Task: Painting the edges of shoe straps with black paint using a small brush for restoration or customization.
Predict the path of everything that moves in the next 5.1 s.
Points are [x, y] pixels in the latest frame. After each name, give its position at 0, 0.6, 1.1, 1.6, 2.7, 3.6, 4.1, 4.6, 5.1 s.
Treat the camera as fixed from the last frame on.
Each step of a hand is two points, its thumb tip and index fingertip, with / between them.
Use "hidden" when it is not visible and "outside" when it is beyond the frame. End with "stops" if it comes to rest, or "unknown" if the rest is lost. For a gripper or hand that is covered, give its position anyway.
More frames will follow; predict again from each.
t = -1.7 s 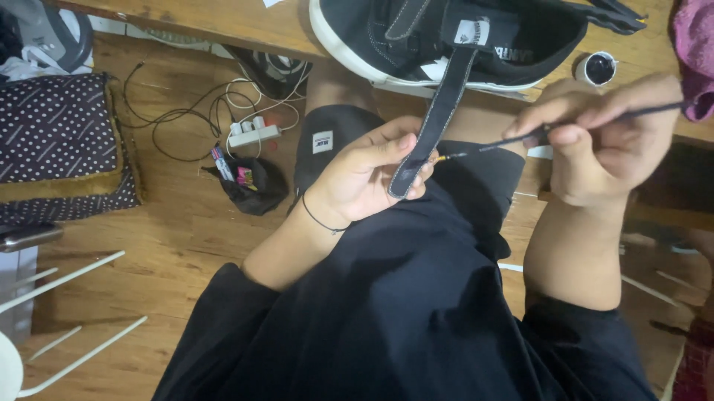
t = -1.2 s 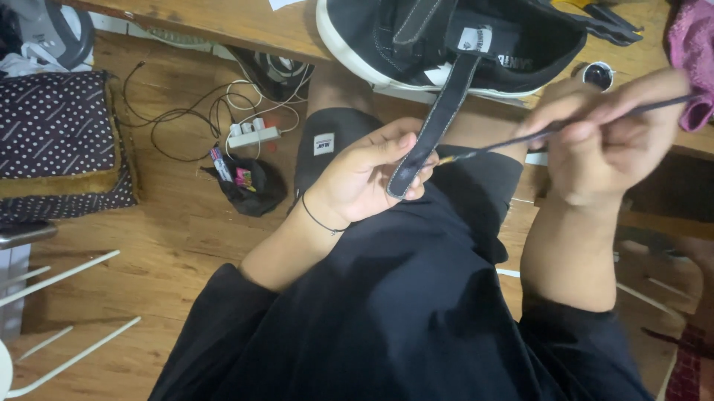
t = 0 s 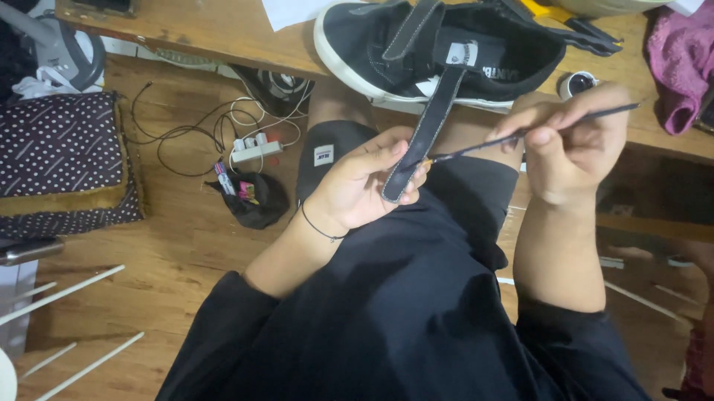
thin black paintbrush: [529, 134] [531, 127] [518, 149] [525, 150] [526, 156] [531, 147] [526, 154] [521, 160] [521, 162]
right hand: [547, 116]/[569, 118] [546, 120]/[571, 116] [529, 136]/[555, 134] [528, 146]/[556, 138] [531, 146]/[560, 140] [540, 134]/[568, 133] [536, 140]/[561, 140] [527, 145]/[552, 142] [524, 151]/[549, 150]

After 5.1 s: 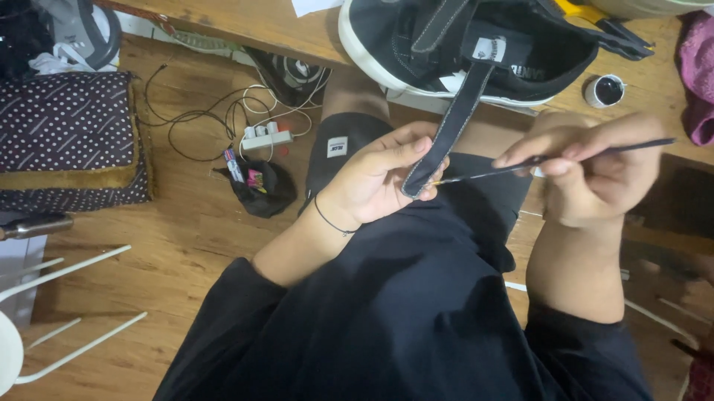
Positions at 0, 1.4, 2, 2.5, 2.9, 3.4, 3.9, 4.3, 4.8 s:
thin black paintbrush: [549, 163] [555, 131] [559, 111] [571, 114] [589, 108] [569, 142] [587, 149] [585, 147] [603, 111]
left hand: [427, 145]/[444, 137] [421, 145]/[440, 138] [418, 150]/[446, 129] [420, 156]/[449, 129] [419, 156]/[448, 131] [419, 155]/[448, 130] [418, 156]/[448, 131] stops
right hand: [553, 151]/[580, 151] [581, 113]/[601, 118] [585, 96]/[603, 99] [596, 100]/[620, 100] [611, 99]/[629, 107] [584, 131]/[614, 136] [601, 139]/[635, 143] [601, 137]/[626, 139] [621, 93]/[652, 101]

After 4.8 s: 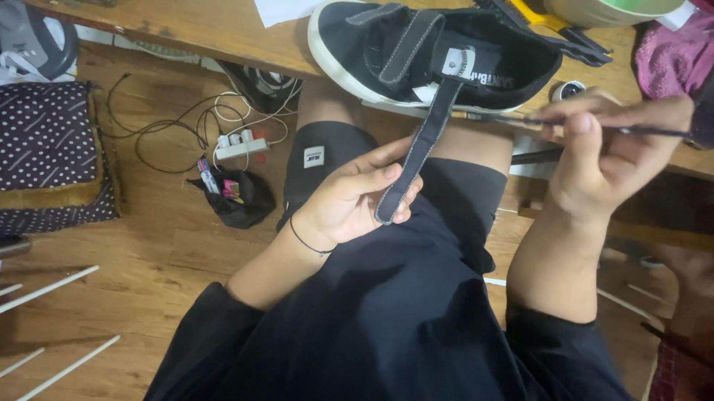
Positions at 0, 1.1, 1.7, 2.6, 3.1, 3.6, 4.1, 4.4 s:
thin black paintbrush: [569, 124] [647, 114] [655, 110] [609, 105] [584, 101] [558, 77] [558, 71] [569, 70]
black shoe strap with white stitching: [422, 147] [423, 158] [419, 129] [421, 140] [423, 140] [426, 137] stops
left hand: [397, 174]/[426, 139] [378, 185]/[418, 150] [382, 125]/[413, 134] [372, 153]/[423, 133] [378, 156]/[427, 125] [376, 150]/[429, 123] [376, 153]/[428, 124] [374, 147]/[428, 123]
right hand: [585, 107]/[614, 114] outside [665, 110]/[688, 113] unknown

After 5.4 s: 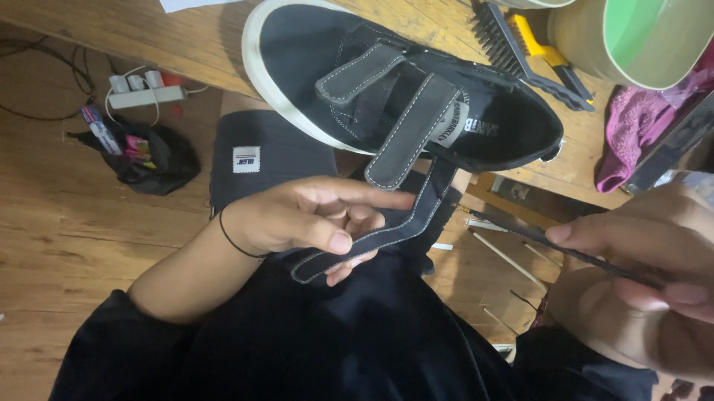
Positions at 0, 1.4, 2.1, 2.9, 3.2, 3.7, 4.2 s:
thin black paintbrush: [580, 256] [582, 177] [584, 170] [590, 178] [586, 183] [590, 183] [579, 180]
right hand: [638, 283]/[560, 234] [661, 153]/[573, 160] [668, 152]/[594, 157] [679, 161]/[596, 160] [682, 159]/[583, 160] [691, 166]/[580, 162] [638, 152]/[587, 164]

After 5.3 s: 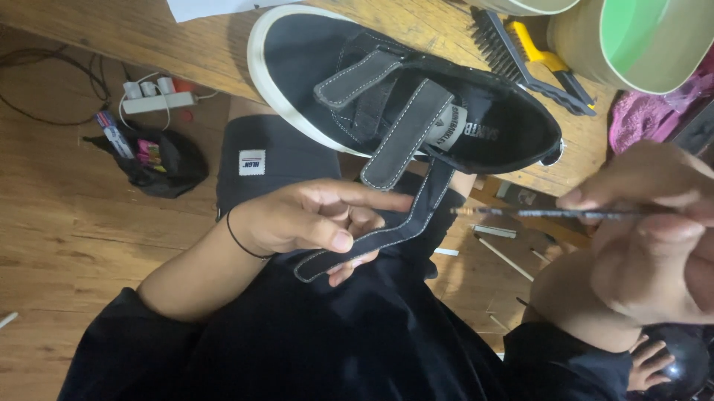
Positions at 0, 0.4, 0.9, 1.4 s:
thin black paintbrush: [582, 214] [580, 215] [556, 290] [592, 276]
right hand: [675, 214]/[597, 194] [676, 232]/[623, 204] [594, 324]/[558, 263] [682, 334]/[586, 267]

